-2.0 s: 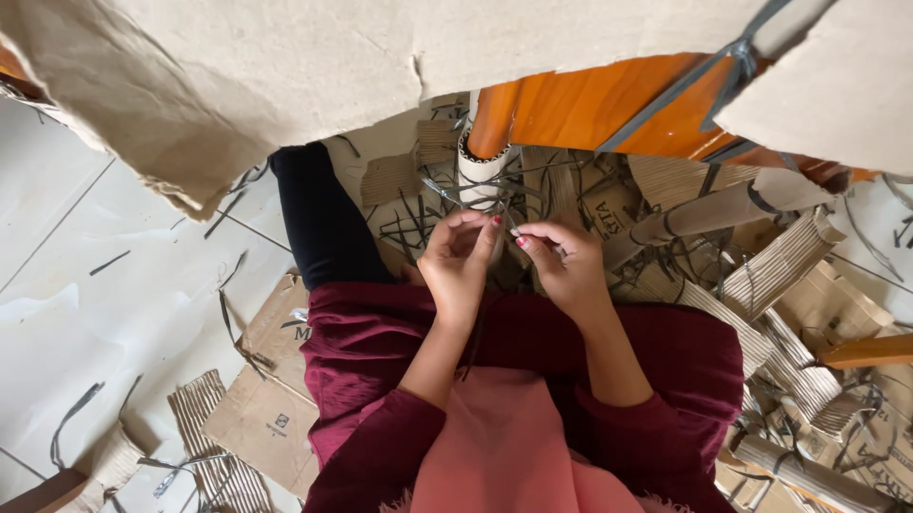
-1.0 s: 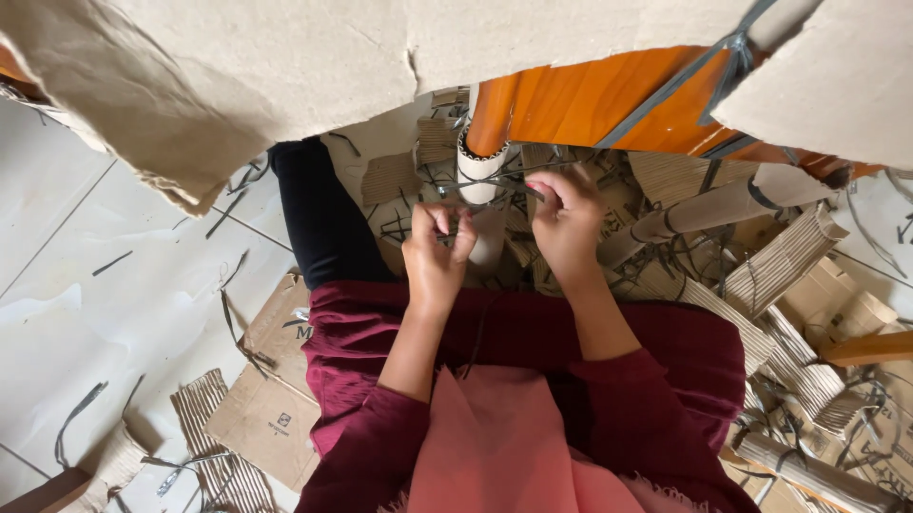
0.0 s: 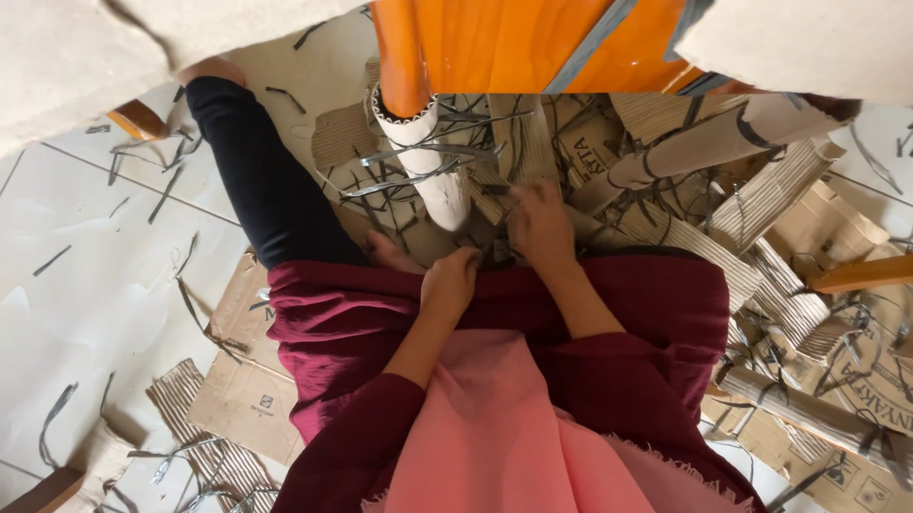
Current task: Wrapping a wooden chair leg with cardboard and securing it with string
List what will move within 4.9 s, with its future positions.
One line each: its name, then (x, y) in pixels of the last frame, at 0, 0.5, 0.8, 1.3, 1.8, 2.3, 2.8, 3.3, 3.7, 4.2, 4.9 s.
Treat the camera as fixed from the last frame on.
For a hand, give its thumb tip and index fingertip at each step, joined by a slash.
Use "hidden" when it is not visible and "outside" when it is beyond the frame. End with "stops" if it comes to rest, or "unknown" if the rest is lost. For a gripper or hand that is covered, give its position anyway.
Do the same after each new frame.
grey plastic string: (494, 190) (504, 194) (509, 200) (499, 220) (495, 213) (456, 179) (448, 189) (436, 190) (437, 191) (440, 194) (429, 197)
left hand: (472, 264)/(476, 253) (488, 258)/(492, 246) (488, 262)/(494, 249) (512, 246)/(506, 228) (451, 217)/(457, 218) (454, 189)/(416, 167) (444, 187)/(420, 167) (436, 175)/(406, 161) (440, 178)/(421, 136) (441, 181)/(430, 136) (414, 199)/(428, 218)
right hand: (520, 205)/(516, 190) (524, 201)/(526, 187) (526, 203)/(532, 190) (525, 202)/(523, 198) (537, 199)/(542, 197) (485, 195)/(482, 166) (452, 196)/(460, 166) (444, 188)/(451, 171) (434, 190)/(428, 163) (439, 197)/(426, 155) (448, 187)/(453, 177)

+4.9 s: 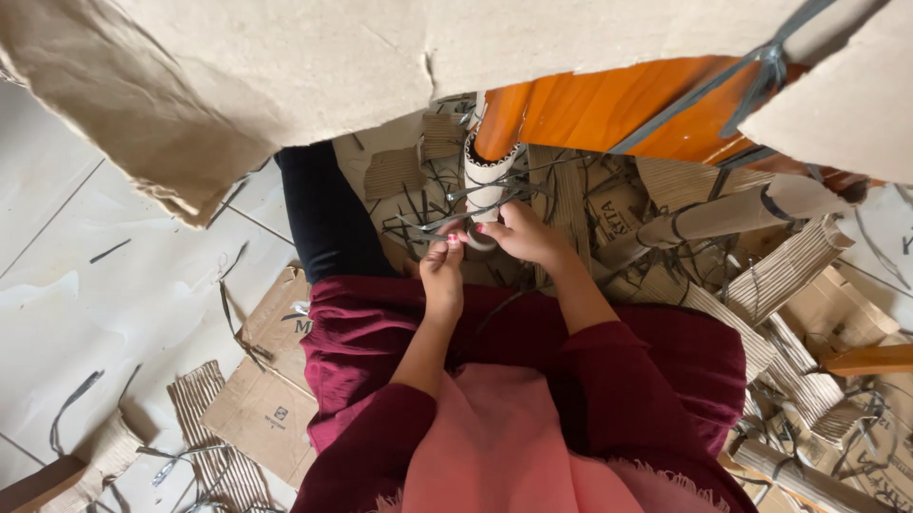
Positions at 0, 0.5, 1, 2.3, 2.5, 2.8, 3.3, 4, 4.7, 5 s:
grey plastic string: (468, 235) (491, 251) (510, 254) (526, 237) (524, 236) (519, 247) (513, 231) (504, 235) (495, 239) (492, 238)
left hand: (457, 234)/(467, 253) (500, 262)/(514, 273) (525, 267)/(535, 266) (494, 244)/(508, 225) (502, 240)/(507, 234) (504, 243)/(507, 241) (504, 231)/(505, 226) (500, 238)/(505, 238) (497, 250)/(499, 250) (486, 249)/(491, 250)
right hand: (485, 229)/(490, 220) (474, 235)/(488, 206) (506, 243)/(518, 216) (496, 258)/(496, 279) (507, 260)/(505, 271) (506, 236)/(505, 229) (524, 239)/(512, 241) (511, 241)/(513, 234) (496, 247)/(493, 231) (490, 248)/(494, 234)

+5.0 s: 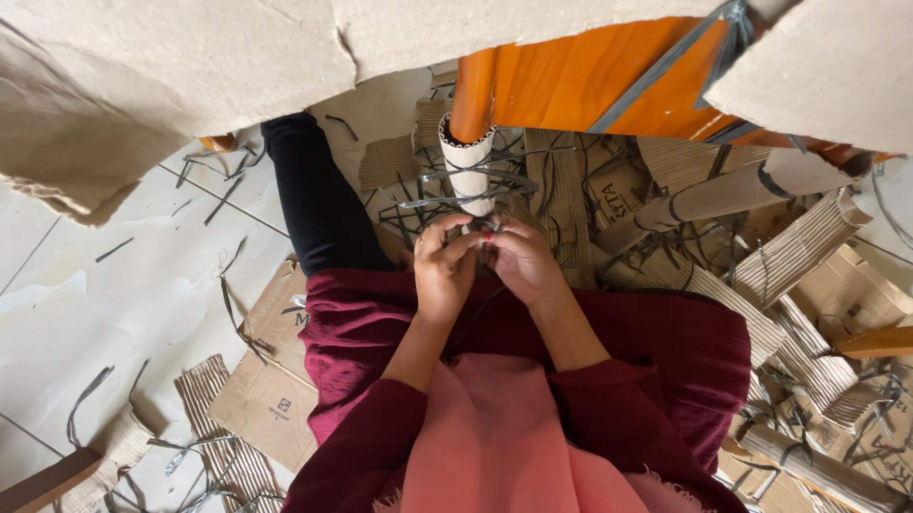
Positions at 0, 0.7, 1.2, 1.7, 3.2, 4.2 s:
left hand: (478, 237)/(483, 238) (479, 238)/(485, 242) (463, 228)/(454, 229) (461, 234)/(446, 228) (491, 220)/(486, 216) (495, 221)/(487, 217)
right hand: (485, 236)/(489, 222) (505, 216)/(495, 219) (529, 207)/(513, 212) (499, 188)/(515, 183) (498, 239)/(498, 233) (491, 232)/(499, 220)

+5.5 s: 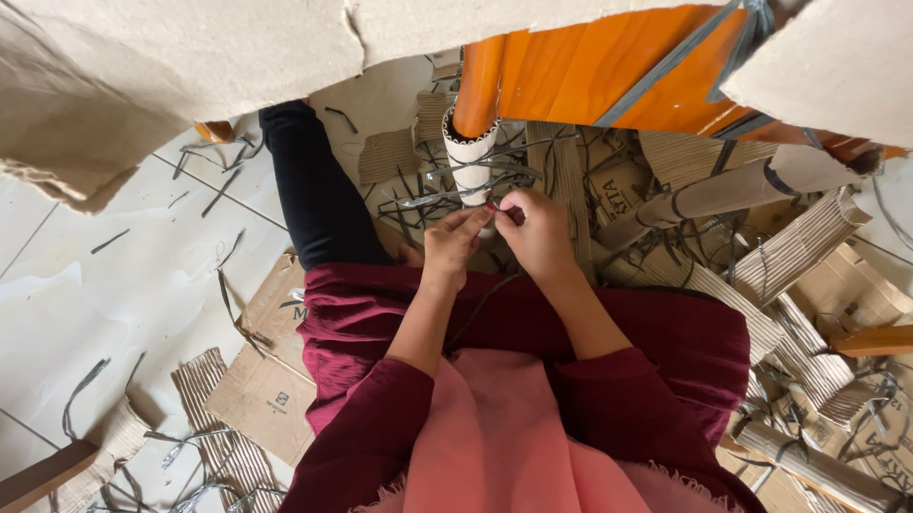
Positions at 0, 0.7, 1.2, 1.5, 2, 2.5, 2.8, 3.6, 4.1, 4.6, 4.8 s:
grey plastic string: hidden hidden hidden hidden hidden hidden hidden hidden hidden (513, 252) (484, 257)
left hand: (495, 208)/(487, 210) (494, 207)/(488, 211) (493, 209)/(488, 212) (492, 208)/(485, 210) (493, 211)/(486, 208) (491, 211)/(486, 209) (489, 210)/(488, 209) (474, 209)/(473, 209) (509, 287)/(511, 279) (496, 278)/(492, 258) (506, 256)/(493, 252)
right hand: (499, 211)/(505, 203) (499, 209)/(503, 203) (500, 209)/(500, 201) (501, 208)/(496, 196) (499, 208)/(500, 196) (500, 207)/(506, 187) (498, 204)/(504, 185) (512, 178)/(525, 177) (561, 251)/(553, 242) (526, 247)/(531, 254) (503, 265)/(515, 265)

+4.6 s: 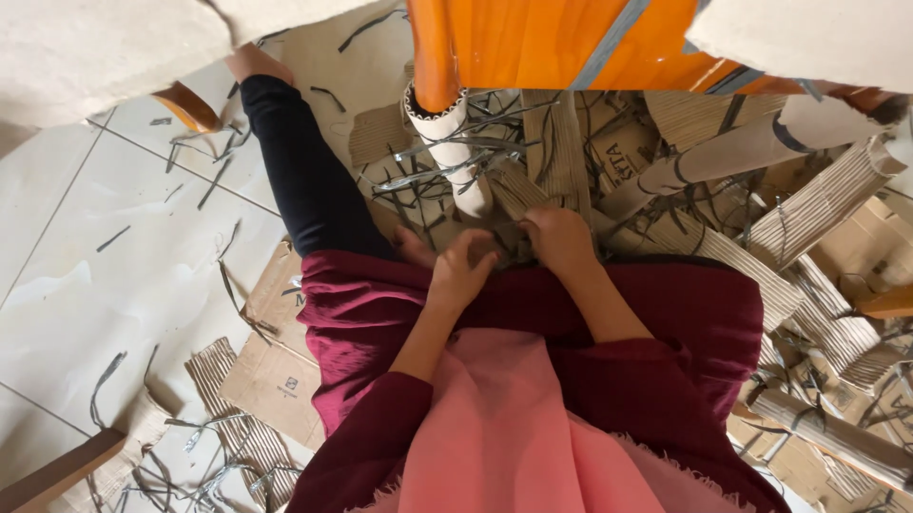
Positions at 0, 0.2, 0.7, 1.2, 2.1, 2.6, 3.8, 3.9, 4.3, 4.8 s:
grey plastic string: (511, 228) (478, 235) (494, 246) (494, 246) hidden hidden hidden hidden hidden hidden
left hand: (493, 256)/(488, 235) (500, 234)/(487, 230) (453, 237)/(454, 224) (460, 246)/(457, 225) (462, 239)/(446, 207) (464, 205)/(456, 194) (472, 209)/(457, 186) (470, 205)/(462, 184) (472, 204)/(460, 189) (463, 207)/(451, 198)
right hand: (523, 222)/(529, 228) (499, 243)/(511, 242) (528, 223)/(553, 180) (540, 187)/(544, 192) (554, 193)/(541, 188) (484, 213)/(490, 184) (482, 204)/(480, 192) (475, 204)/(474, 189) (479, 205)/(479, 188) (471, 211)/(474, 192)

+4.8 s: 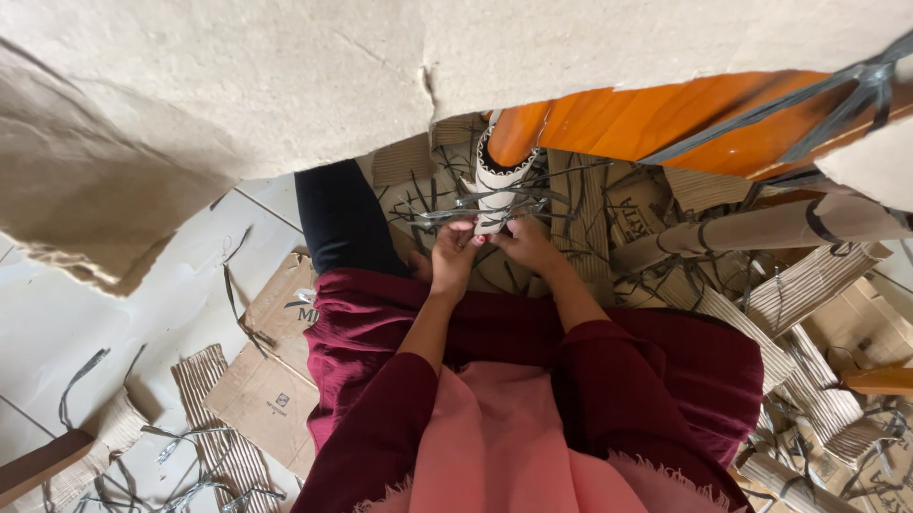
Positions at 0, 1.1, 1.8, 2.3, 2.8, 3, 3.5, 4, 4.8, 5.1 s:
grey plastic string: hidden hidden (492, 258) (504, 241) (505, 264) (509, 264) (504, 242) (503, 241) (493, 242) (494, 242)
left hand: (481, 235)/(469, 224) (516, 269)/(521, 275) (488, 279)/(494, 261) (502, 240)/(501, 243) (504, 238)/(502, 237) (504, 239)/(502, 238) (503, 241)/(502, 240) (502, 239)/(501, 241) (500, 245)/(500, 243) (499, 247)/(499, 245)
right hand: (485, 240)/(490, 221) (485, 243)/(508, 237) (494, 247)/(510, 256) (512, 246)/(525, 265) (512, 285)/(506, 286) (521, 274)/(522, 279) (518, 251)/(510, 237) (509, 242)/(509, 235) (499, 241)/(496, 235) (494, 238)/(502, 233)

